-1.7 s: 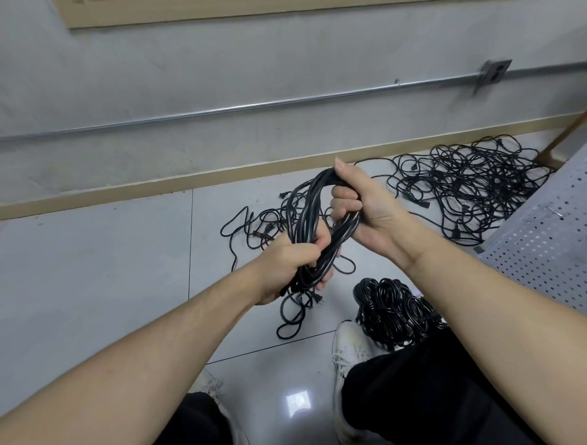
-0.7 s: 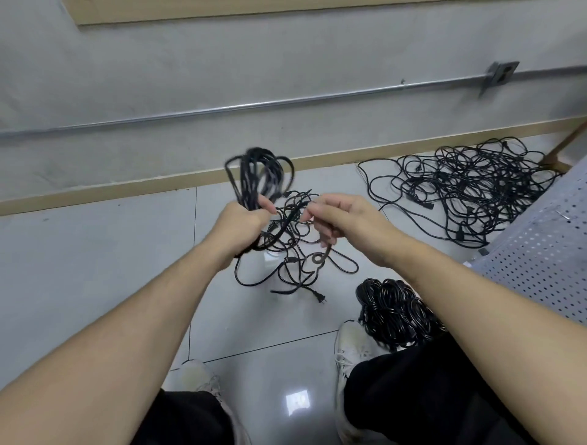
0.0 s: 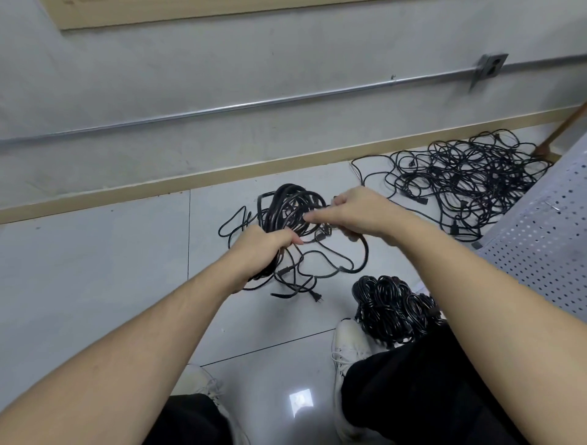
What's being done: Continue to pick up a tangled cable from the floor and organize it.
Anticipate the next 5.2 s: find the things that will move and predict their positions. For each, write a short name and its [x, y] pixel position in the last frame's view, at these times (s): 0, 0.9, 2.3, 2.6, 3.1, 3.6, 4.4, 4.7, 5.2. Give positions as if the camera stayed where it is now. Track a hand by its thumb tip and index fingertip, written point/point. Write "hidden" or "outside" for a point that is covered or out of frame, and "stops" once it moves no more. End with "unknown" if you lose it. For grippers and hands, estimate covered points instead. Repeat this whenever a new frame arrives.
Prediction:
black extension cable: [286, 225] [309, 225] [304, 237] [289, 218] [259, 195] [223, 193] [285, 228] [299, 228] [301, 231]
left hand: [301, 238]/[295, 244] [306, 258]/[324, 259] [304, 260]/[321, 249] [294, 236]/[302, 224] [273, 214]/[277, 201] [237, 209]/[241, 192] [293, 233]/[288, 237] [305, 237]/[303, 239] [313, 243]/[309, 245]
right hand: [305, 217]/[334, 224] [314, 177]/[315, 195] [302, 175]/[309, 200] [305, 179]/[288, 215] [260, 236]/[264, 231] [283, 245]/[307, 248] [306, 209]/[325, 216] [316, 183]/[321, 185] [305, 171]/[303, 191]

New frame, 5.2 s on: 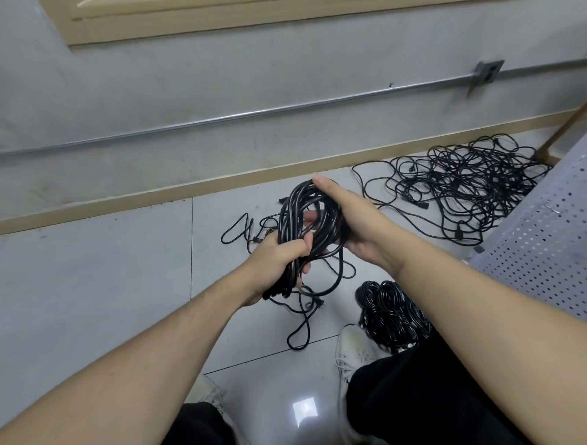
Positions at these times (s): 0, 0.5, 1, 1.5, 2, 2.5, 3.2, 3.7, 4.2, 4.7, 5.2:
black extension cable: [305, 237] [303, 230] [303, 223] [313, 227] [307, 234] [228, 192] [257, 218] [297, 234] [303, 244] [312, 237] [309, 237]
left hand: [316, 248]/[312, 251] [309, 243]/[316, 229] [307, 233]/[315, 221] [322, 246]/[328, 239] [318, 257]/[323, 256] [249, 185]/[252, 178] [279, 215]/[284, 219] [310, 246]/[311, 253] [316, 264]/[302, 270] [331, 248]/[332, 244] [313, 256]/[324, 238]
right hand: [307, 179]/[305, 198] [308, 168]/[311, 186] [306, 179]/[324, 159] [314, 180]/[320, 171] [310, 178]/[320, 156] [269, 215]/[260, 259] [311, 195]/[304, 209] [315, 182]/[337, 193] [309, 172]/[303, 190] [303, 183]/[312, 187] [310, 180]/[312, 186]

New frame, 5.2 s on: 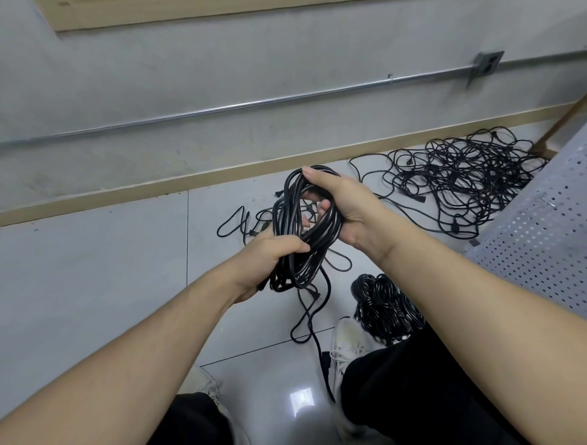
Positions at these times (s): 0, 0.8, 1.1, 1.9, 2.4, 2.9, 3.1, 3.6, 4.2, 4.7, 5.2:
black extension cable: [303, 229] [269, 203] [212, 190] [304, 288] [285, 222] [251, 207] [246, 214] [304, 283] [284, 232] [255, 224] [308, 275]
left hand: [306, 249]/[318, 230] [296, 219]/[296, 225] [240, 202]/[235, 204] [283, 306]/[275, 290] [276, 250]/[260, 244] [251, 192]/[240, 205] [235, 185]/[225, 217] [298, 246]/[271, 272] [263, 211]/[252, 240] [229, 206]/[234, 224] [296, 240]/[283, 265]
right hand: [304, 172]/[306, 178] [298, 186]/[269, 229] [294, 231]/[310, 246] [286, 245]/[310, 228] [310, 233]/[321, 243] [278, 250]/[295, 265] [285, 257]/[286, 258] [302, 240]/[302, 229] [308, 242]/[320, 249] [282, 248]/[290, 250] [299, 249]/[310, 239]

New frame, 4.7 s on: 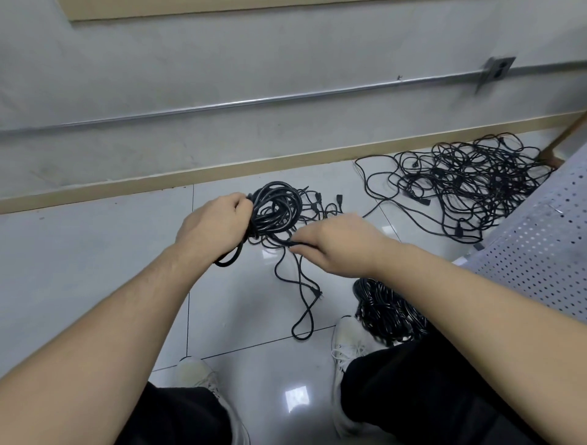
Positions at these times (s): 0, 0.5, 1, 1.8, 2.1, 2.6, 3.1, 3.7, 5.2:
black extension cable: [264, 218] [316, 270] [317, 236] [295, 229] [291, 222] [294, 227] [294, 227] [300, 231] [301, 239]
left hand: [240, 200]/[243, 218] [306, 236]/[291, 260] [314, 222]/[314, 227] [302, 215]/[302, 206] [292, 202]/[299, 204] [295, 205]/[301, 199] [298, 204]/[309, 205] [304, 208]/[315, 216] [302, 219]/[307, 224]
right hand: [291, 243]/[298, 246] [309, 244]/[320, 235] [322, 227]/[319, 230] [326, 220]/[333, 226] [335, 189]/[330, 183] [322, 195]/[314, 195] [309, 227]/[300, 220] [320, 229]/[304, 217] [306, 182]/[295, 202]

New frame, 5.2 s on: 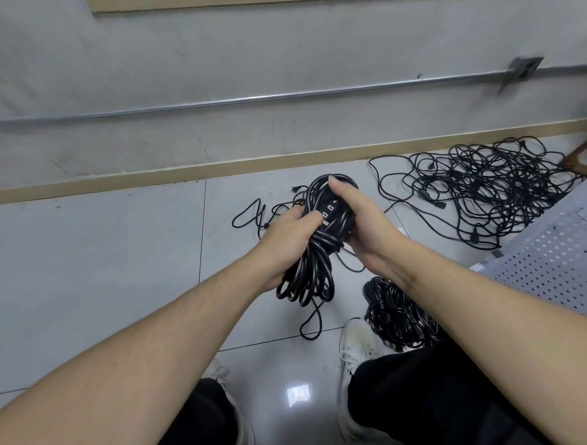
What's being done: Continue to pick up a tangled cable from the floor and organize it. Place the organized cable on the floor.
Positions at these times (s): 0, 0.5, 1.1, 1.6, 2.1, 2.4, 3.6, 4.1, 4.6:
black extension cable: [319, 239] [322, 237] [329, 237] [317, 238] [305, 231] [293, 219] [373, 246] [427, 289] [418, 303]
left hand: [320, 219]/[325, 224] [323, 216]/[328, 223] [331, 216]/[335, 198] [324, 219]/[320, 201] [306, 209]/[303, 203] [291, 198]/[283, 195] [386, 218]/[377, 210] [444, 262]/[432, 268] [409, 289]/[403, 273]
right hand: [326, 181]/[314, 200] [326, 177]/[318, 201] [323, 177]/[333, 172] [340, 184]/[330, 166] [308, 207]/[311, 197] [314, 196]/[326, 199] [395, 250]/[379, 232] [451, 294]/[443, 273] [430, 296]/[429, 271]

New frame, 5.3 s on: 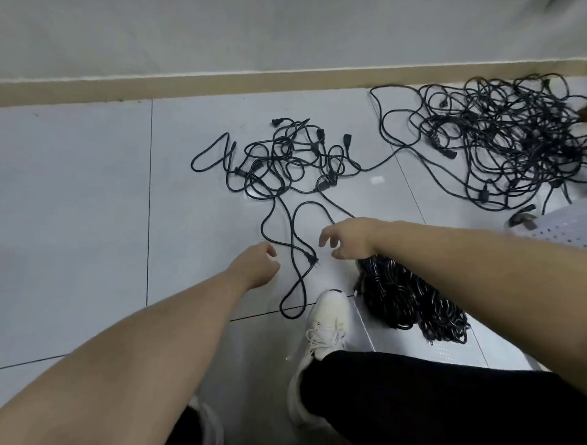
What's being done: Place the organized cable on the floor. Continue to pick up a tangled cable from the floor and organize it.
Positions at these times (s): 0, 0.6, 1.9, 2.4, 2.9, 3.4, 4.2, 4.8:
black extension cable: [284, 179] [282, 185] [280, 198] [290, 203] [269, 208] [273, 233] [248, 216] [264, 226]
left hand: [274, 261]/[274, 254] [280, 269]/[279, 261] [293, 232]/[309, 178] [176, 232]/[197, 166] [134, 250]/[160, 194] [292, 338]/[304, 286] outside/[2, 68] [240, 210]/[267, 238]
right hand: [334, 250]/[320, 242] [301, 260]/[301, 258] [299, 215]/[293, 182] [358, 259]/[336, 223] [290, 186]/[302, 216] [272, 124]/[282, 179] [303, 274]/[322, 297] [293, 150]/[230, 140]

